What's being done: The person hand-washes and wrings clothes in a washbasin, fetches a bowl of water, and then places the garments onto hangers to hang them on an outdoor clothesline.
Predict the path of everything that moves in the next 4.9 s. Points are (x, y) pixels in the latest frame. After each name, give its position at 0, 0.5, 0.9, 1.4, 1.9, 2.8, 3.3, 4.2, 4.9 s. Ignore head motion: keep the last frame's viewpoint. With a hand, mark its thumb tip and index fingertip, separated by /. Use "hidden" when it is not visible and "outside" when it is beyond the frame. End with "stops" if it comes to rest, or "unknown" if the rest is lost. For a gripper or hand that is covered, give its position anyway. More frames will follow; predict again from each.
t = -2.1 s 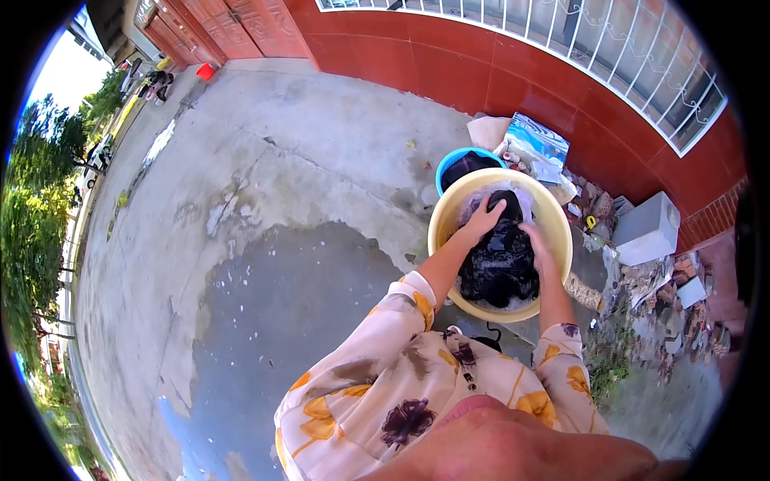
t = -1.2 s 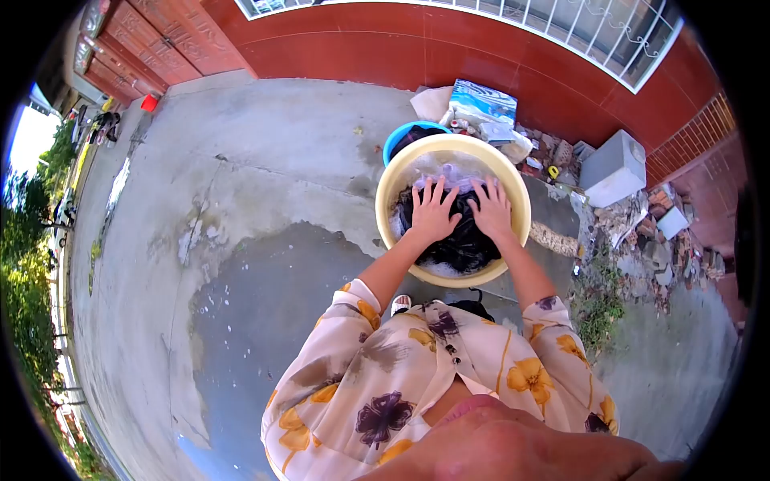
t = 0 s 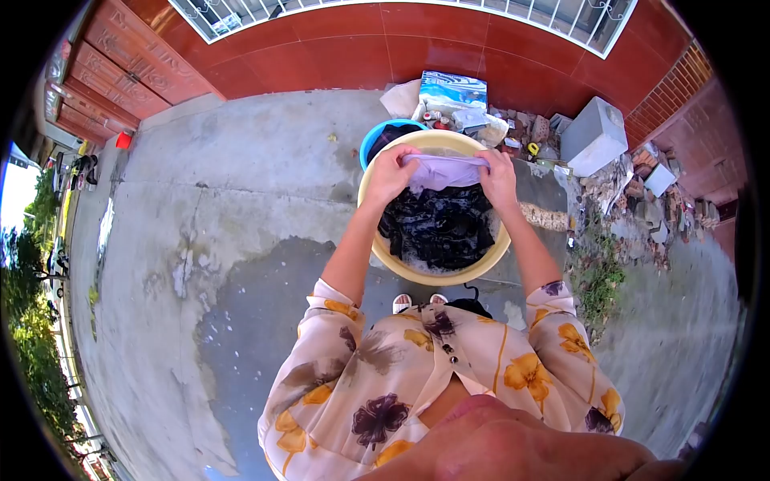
black garment: (438, 225) (441, 233) (440, 222) (440, 222) (442, 234) (443, 222) (440, 219) (433, 212) (438, 207)
small lavender garment: (444, 171) (425, 179) (445, 167) (438, 172) (433, 181) (446, 188) (448, 194) (436, 176) (414, 169)
left hand: (417, 165)/(414, 159) (431, 203)/(432, 180) (421, 182)/(416, 169) (415, 148)/(415, 149) (430, 202)/(422, 182) (425, 194)/(429, 170) (428, 186)/(416, 166) (438, 215)/(427, 178) (424, 166)/(419, 164)
right hand: (481, 165)/(475, 151) (445, 192)/(442, 175) (458, 142)/(449, 159) (480, 175)/(475, 165) (442, 195)/(436, 176) (469, 180)/(459, 168) (444, 192)/(445, 178) (448, 210)/(451, 178) (455, 186)/(463, 171)

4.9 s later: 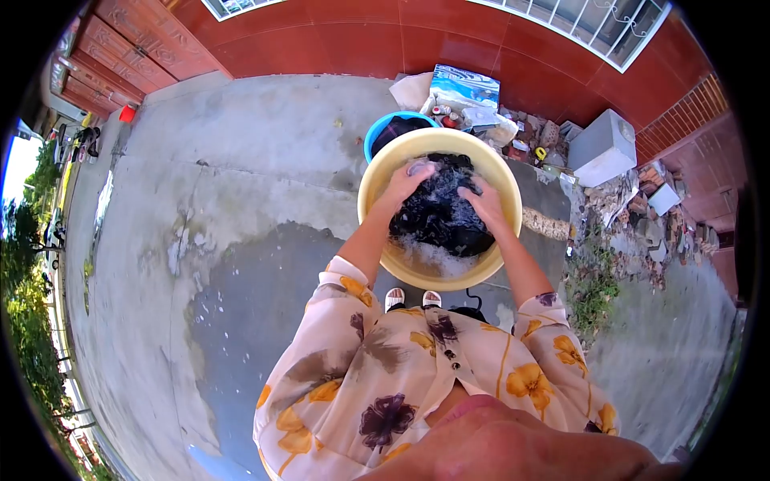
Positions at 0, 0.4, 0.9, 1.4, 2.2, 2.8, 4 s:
small lavender garment: (420, 170) (446, 183) (426, 197) (425, 176) (444, 174) stops
left hand: (431, 167)/(426, 164) (416, 192)/(413, 179) (441, 227)/(432, 203) (432, 190)/(427, 163) (430, 245)/(430, 206) (414, 212)/(417, 205) (434, 218)/(431, 186)
right hand: (461, 190)/(470, 175) (485, 207)/(486, 196) (447, 221)/(457, 193) (464, 186)/(469, 180) (453, 231)/(460, 203) (458, 224)/(462, 206) (451, 199)/(458, 198)

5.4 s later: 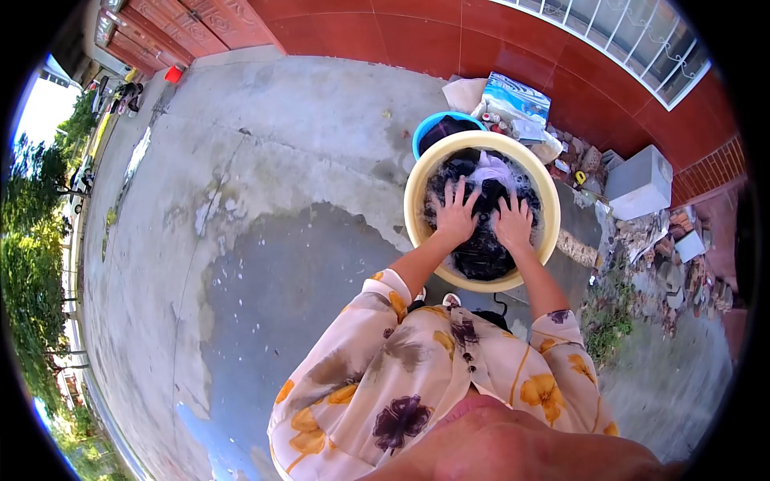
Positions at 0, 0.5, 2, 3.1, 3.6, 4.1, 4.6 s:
black garment: (481, 226) (481, 224) (480, 228) (491, 195) (493, 198) (484, 222) (476, 202)
left hand: (476, 215)/(477, 190) (475, 206)/(471, 194) (483, 215)/(486, 189) (461, 142)/(468, 140) (437, 150)/(445, 137) (478, 229)/(484, 195) (476, 217)/(474, 198)
right hand: (496, 212)/(500, 195) (489, 211)/(495, 203) (495, 210)/(501, 196) (549, 202)/(553, 184) (566, 190)/(571, 168) (501, 216)/(505, 194) (492, 211)/(499, 200)

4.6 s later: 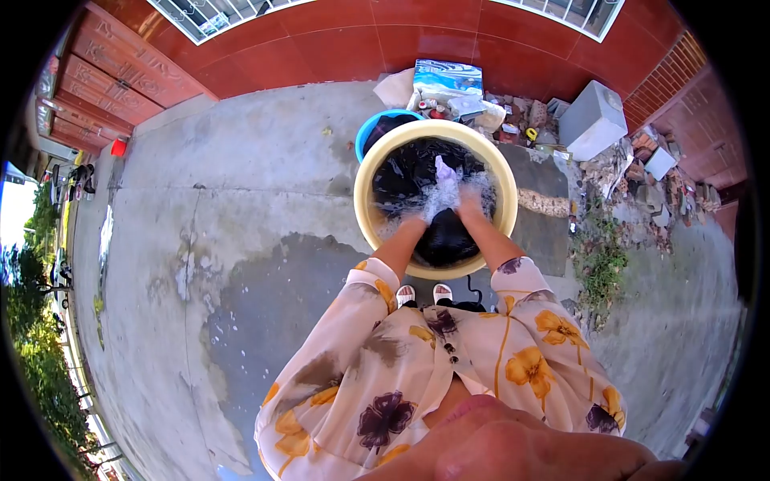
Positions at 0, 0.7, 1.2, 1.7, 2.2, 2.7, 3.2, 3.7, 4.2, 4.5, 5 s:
black garment: (427, 192) (447, 156) (442, 152) (441, 124) (442, 108) (423, 205) (429, 200) (436, 199) (432, 199) (438, 211) (443, 185)
left hand: (430, 207)/(424, 190) (375, 123)/(385, 119) (361, 117)/(355, 108) (339, 52)/(351, 46) outside (420, 209)/(417, 187) (419, 196)/(414, 184) (400, 184)/(392, 162) (426, 204)/(418, 180) (435, 207)/(424, 199) (282, 211)/(281, 206)
right hand: (445, 196)/(450, 183) (516, 119)/(501, 112) (518, 104)/(513, 102) (544, 55)/(530, 51) outside (450, 196)/(448, 179) (444, 194)/(449, 190) (475, 162)/(471, 145) (445, 201)/(439, 182) (446, 202)/(450, 201) (311, 200)/(312, 190)

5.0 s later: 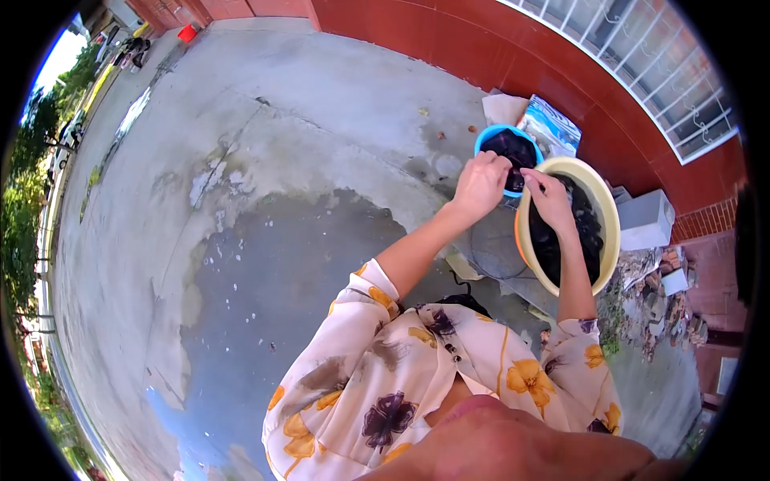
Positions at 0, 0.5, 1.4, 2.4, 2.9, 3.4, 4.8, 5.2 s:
left hand: (504, 172)/(505, 167) (225, 105)/(233, 98) (158, 70)/(163, 66) (153, 31)/(154, 30) (155, 28)/(158, 25) (162, 17)/(164, 16) (174, 11)/(172, 10) (173, 11)/(174, 10)
right hand: (528, 179)/(525, 170) (245, 93)/(246, 94) (161, 67)/(159, 68) (156, 31)/(156, 33) (157, 25)/(156, 25) (163, 15)/(163, 16) (174, 13)/(175, 13) (175, 12)/(175, 13)

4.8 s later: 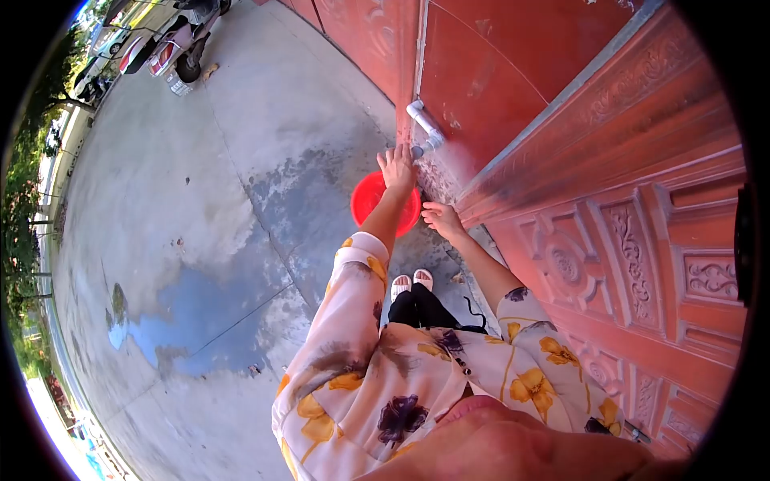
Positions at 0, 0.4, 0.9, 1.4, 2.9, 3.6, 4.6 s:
red plastic bucket: (385, 204) (385, 204) (385, 204) (385, 204) (396, 221) (411, 252) (516, 474)
left hand: (415, 166)/(402, 141) (404, 157)/(412, 148) (362, 196)/(356, 195) (352, 222)/(348, 230) (364, 215)/(360, 218) (365, 241)/(363, 246) (541, 454)/(540, 453)
right hand: (425, 213)/(421, 205) (428, 204)/(422, 201) (421, 209)/(420, 203) (425, 217)/(428, 213) (428, 217)/(426, 218) (462, 253)/(458, 255) outside

